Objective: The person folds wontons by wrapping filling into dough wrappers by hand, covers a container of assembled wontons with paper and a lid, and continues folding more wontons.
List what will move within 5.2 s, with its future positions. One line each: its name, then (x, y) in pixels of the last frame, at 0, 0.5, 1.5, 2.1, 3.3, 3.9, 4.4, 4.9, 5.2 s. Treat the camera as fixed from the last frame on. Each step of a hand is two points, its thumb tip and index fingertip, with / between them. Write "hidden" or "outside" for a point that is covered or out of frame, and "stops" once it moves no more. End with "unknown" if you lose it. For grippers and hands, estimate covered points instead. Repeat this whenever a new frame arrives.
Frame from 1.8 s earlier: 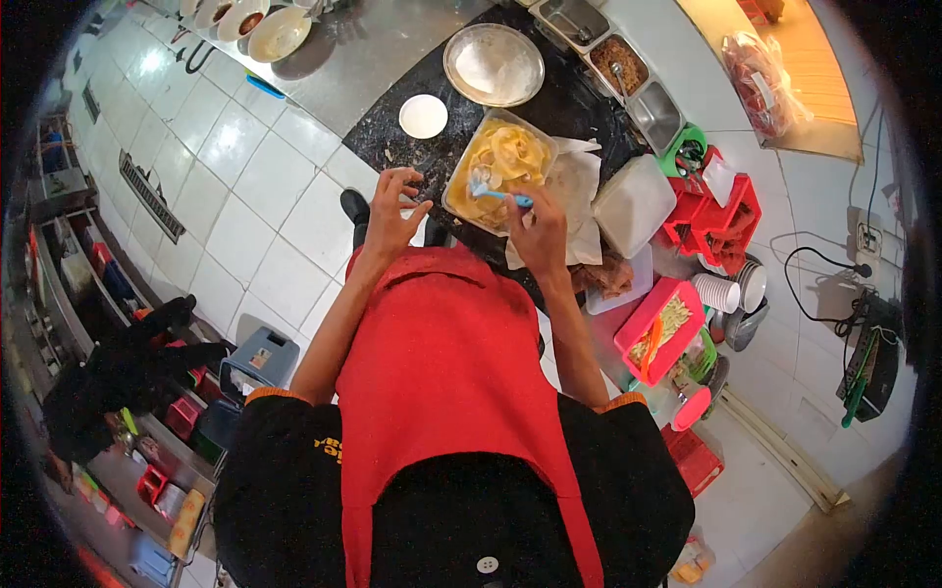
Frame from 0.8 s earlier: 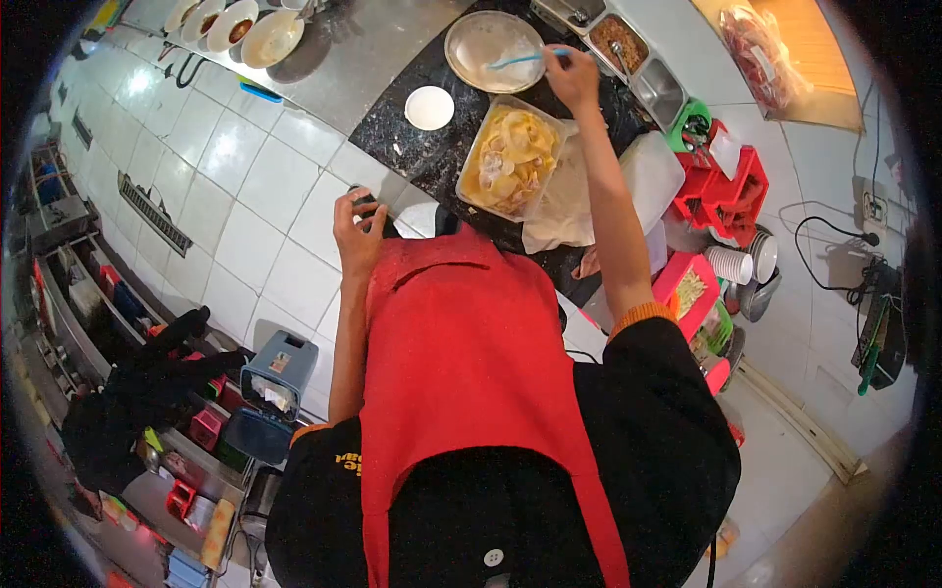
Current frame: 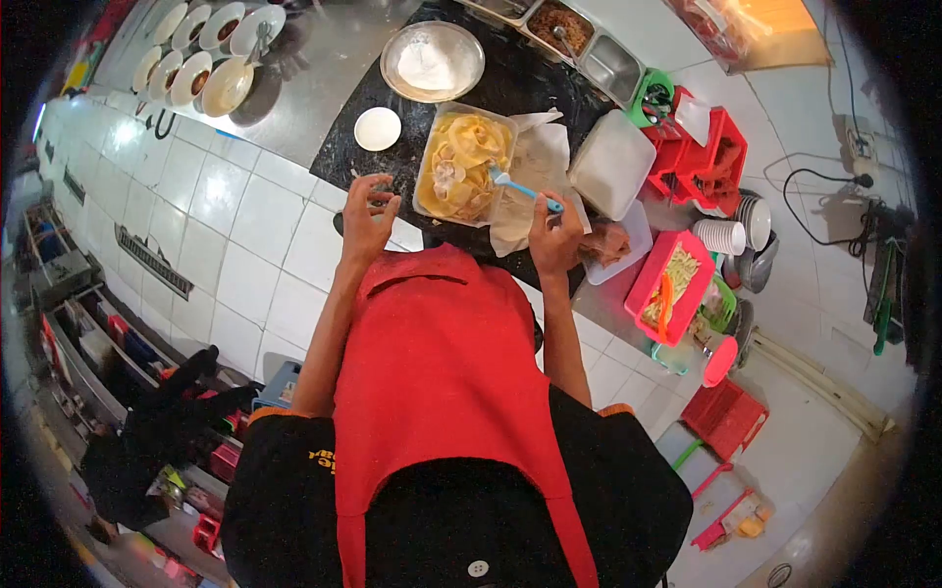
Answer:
blue plastic spoon: (523, 190) (495, 92) (452, 70) stops
large brown paper sheet: (536, 176) (536, 176) (545, 183) (532, 184) (599, 158) (530, 165) (502, 162) (486, 144) (488, 152)
left hand: (398, 196)/(389, 176) (396, 214)/(388, 194) (492, 184)/(491, 168) (482, 227)/(494, 210) (547, 137)/(530, 108) (491, 89)/(514, 86) (460, 113)/(460, 100) (446, 132)/(444, 119) (450, 146)/(450, 131)
right hand: (542, 193)/(545, 193) (524, 94)/(524, 93) (578, 155)/(588, 140) (568, 149)/(578, 145) (654, 164)/(651, 150) (576, 132)/(569, 125) (552, 116)/(543, 113) (549, 130)/(544, 123) (531, 153)/(532, 137)

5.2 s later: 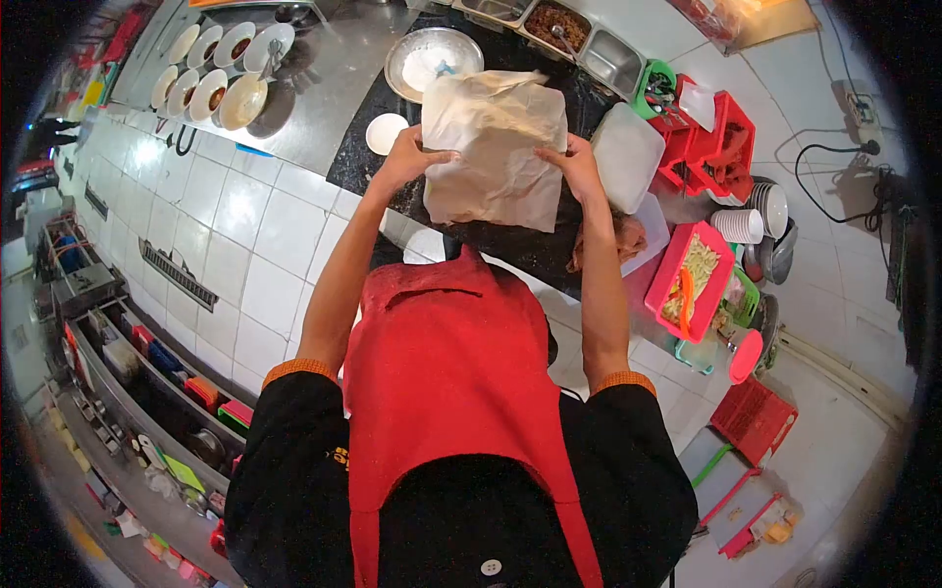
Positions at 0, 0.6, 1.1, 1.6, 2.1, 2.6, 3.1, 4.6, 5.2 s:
large brown paper sheet: (493, 148) (481, 173) (477, 156) (473, 160) (478, 161) (483, 158) (492, 165) hidden hidden
translucent plastic lid: (645, 235) (645, 235) (645, 235) (645, 235) (645, 235) (645, 235) (636, 238) (475, 156) (473, 157)
left hand: (455, 144)/(455, 130) (416, 144)/(434, 139) (448, 203)/(436, 180) (446, 205)/(438, 179) (492, 155)/(483, 122) (495, 181)/(511, 144) (470, 203)/(522, 151) (437, 142)/(431, 133) (442, 151)/(434, 141)
right hand: (536, 148)/(536, 132) (555, 149)/(538, 138) (500, 110)/(498, 92) (468, 186)/(452, 128) (494, 199)/(497, 140) (509, 186)/(517, 147) (636, 253)/(647, 269) (512, 168)/(520, 167) (503, 129)/(515, 106)

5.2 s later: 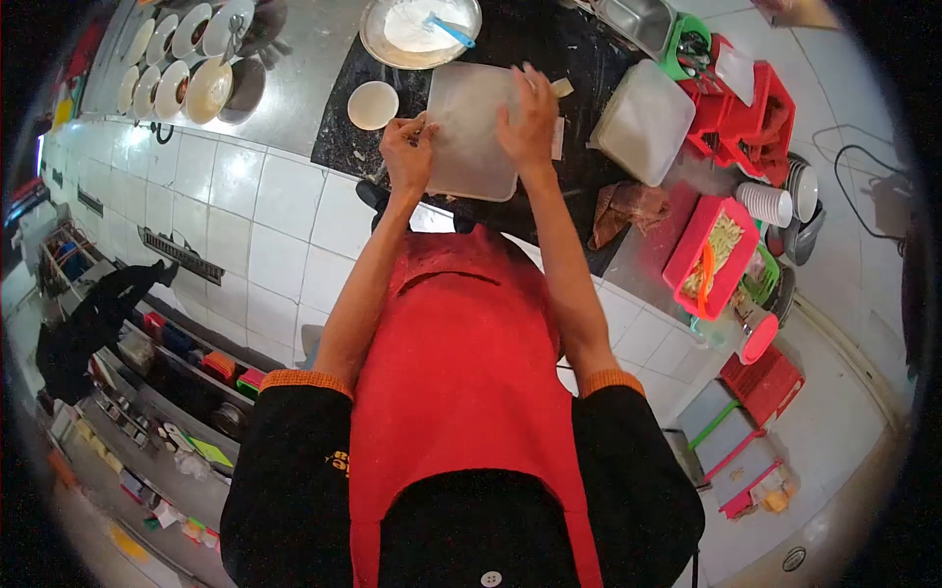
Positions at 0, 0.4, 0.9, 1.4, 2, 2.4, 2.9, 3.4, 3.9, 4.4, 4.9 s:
clear plastic container of wontons: (474, 132) (474, 132) (477, 140) (644, 138) (661, 127) stops
translucent plastic lid: (474, 131) (473, 128) (478, 138) (650, 140) (668, 128) stops
clear plastic container of wrappers: hidden hidden hidden hidden hidden hidden hidden (523, 202) (499, 260) (458, 236) (486, 129)
crumpled paper sheet: hidden hidden hidden hidden hidden hidden hidden (517, 200) (493, 263) (453, 232) (483, 116)
left hand: (436, 123)/(426, 111) (438, 123)/(427, 110) (432, 124)/(427, 118) (632, 108)/(623, 100) (601, 132)/(590, 126) (397, 277)/(393, 272) (412, 424)/(413, 424) (383, 351)/(385, 347) (410, 315)/(412, 309) (380, 267)/(396, 259) (410, 204)/(413, 193)
right hand: (508, 95)/(522, 68) (493, 71)/(493, 57) (523, 149)/(530, 150) (678, 161)/(676, 162) (664, 198)/(666, 189) (503, 266)/(510, 271) (528, 230)/(524, 222) (527, 214)/(524, 211) (509, 306)/(507, 297) (495, 288)/(489, 277) (503, 180)/(503, 178)

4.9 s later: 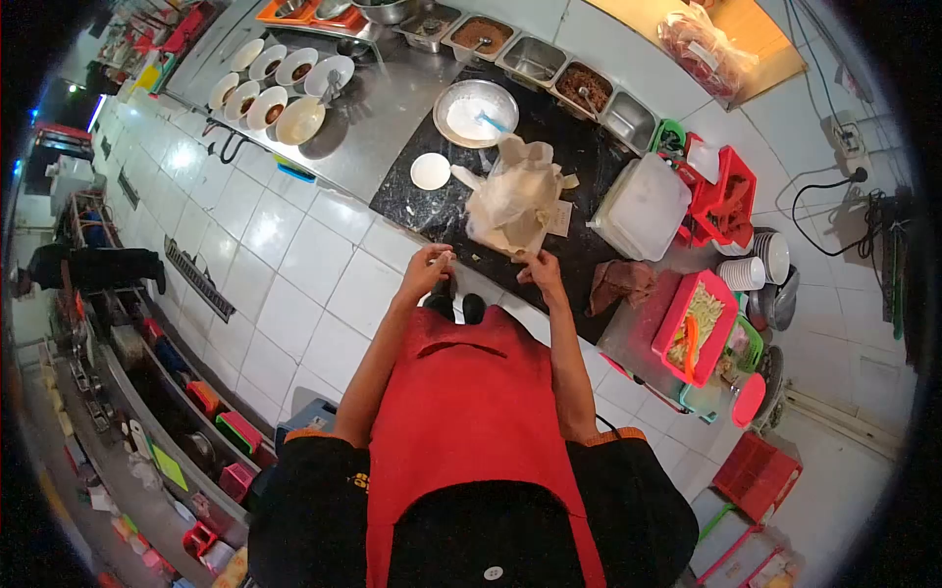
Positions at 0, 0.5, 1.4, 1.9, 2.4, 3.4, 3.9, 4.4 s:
clear plastic container of wrappers: (511, 209) (507, 206) (507, 206) (507, 206) (507, 206) (505, 205) (488, 203) (485, 204)
crumpled paper sheet: (511, 196) (511, 184) (565, 211) (563, 213) (563, 213) (560, 229) (553, 212) (522, 193)
left hand: (448, 248)/(451, 244) (467, 211)/(470, 216) (481, 545)/(527, 559) (499, 305)/(523, 305) (459, 175)/(465, 166) (471, 212)/(464, 203) (455, 216)/(447, 207) (450, 220)/(445, 210)
right hand: (521, 244)/(520, 247) (465, 229)/(485, 203) (539, 263)/(552, 242) unknown

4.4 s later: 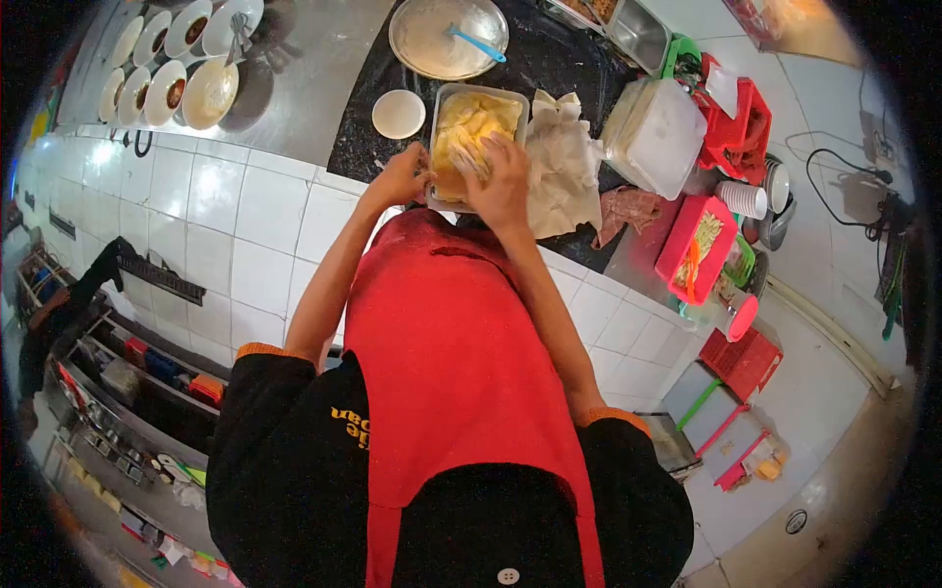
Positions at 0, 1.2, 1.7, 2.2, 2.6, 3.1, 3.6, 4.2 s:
bunch of yellow wonton wrappers: (474, 147) (521, 154) (566, 159) (566, 159) hidden hidden hidden hidden
bunch of yellow wonton wrappers: hidden hidden (476, 144) (475, 139) (532, 145) (567, 156) hidden hidden
bunch of yellow wonton wrappers: hidden hidden hidden hidden (471, 146) (477, 143) (497, 148) (563, 157)
right hand: (479, 165)/(487, 138) (525, 168)/(535, 152) (512, 147)/(534, 130) (471, 145)/(500, 120) (536, 155)/(563, 130) (468, 157)/(494, 135) (509, 153)/(539, 134) (463, 139)/(455, 113)

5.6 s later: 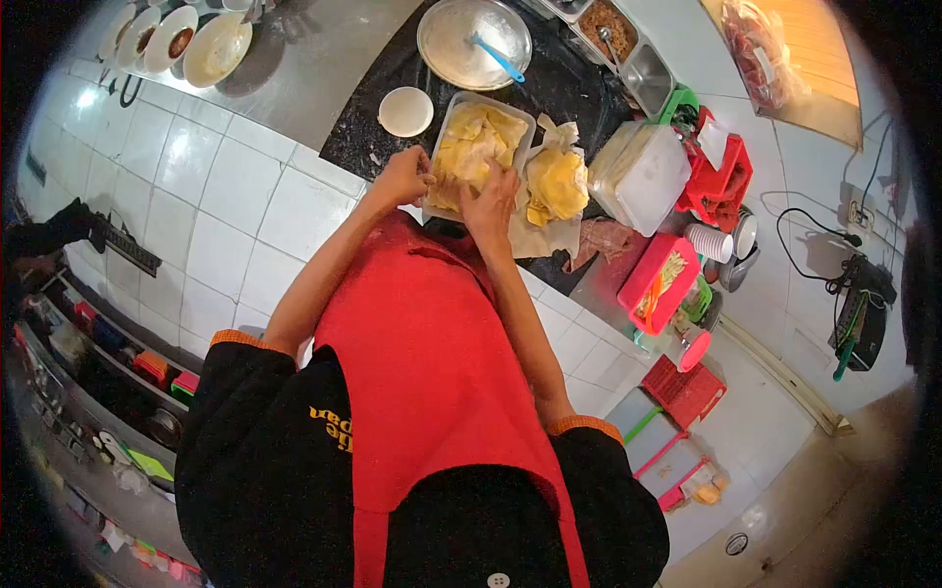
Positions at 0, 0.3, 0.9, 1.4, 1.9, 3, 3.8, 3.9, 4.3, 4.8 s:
thick stack of yellow wonton wrappers: (474, 156) (472, 155) (472, 161) (469, 148) (468, 156) (477, 161) (574, 183) (571, 183) (567, 188) (576, 194)
left hand: (434, 178)/(426, 168) (434, 177)/(425, 166) (436, 175)/(424, 168) (442, 167)/(429, 157) (434, 173)/(421, 160) (433, 176)/(424, 164) (432, 176)/(426, 163) (432, 176)/(427, 162) (436, 177)/(432, 159) (471, 165)/(497, 152)
right hand: (470, 181)/(493, 153) (481, 150)/(504, 122) (497, 131)/(505, 123) (492, 134)/(500, 128) (469, 126)/(493, 121) (477, 157)/(487, 138) (609, 193)/(600, 181) (599, 196)/(592, 186) (582, 204)/(594, 204) (570, 210)/(588, 211)

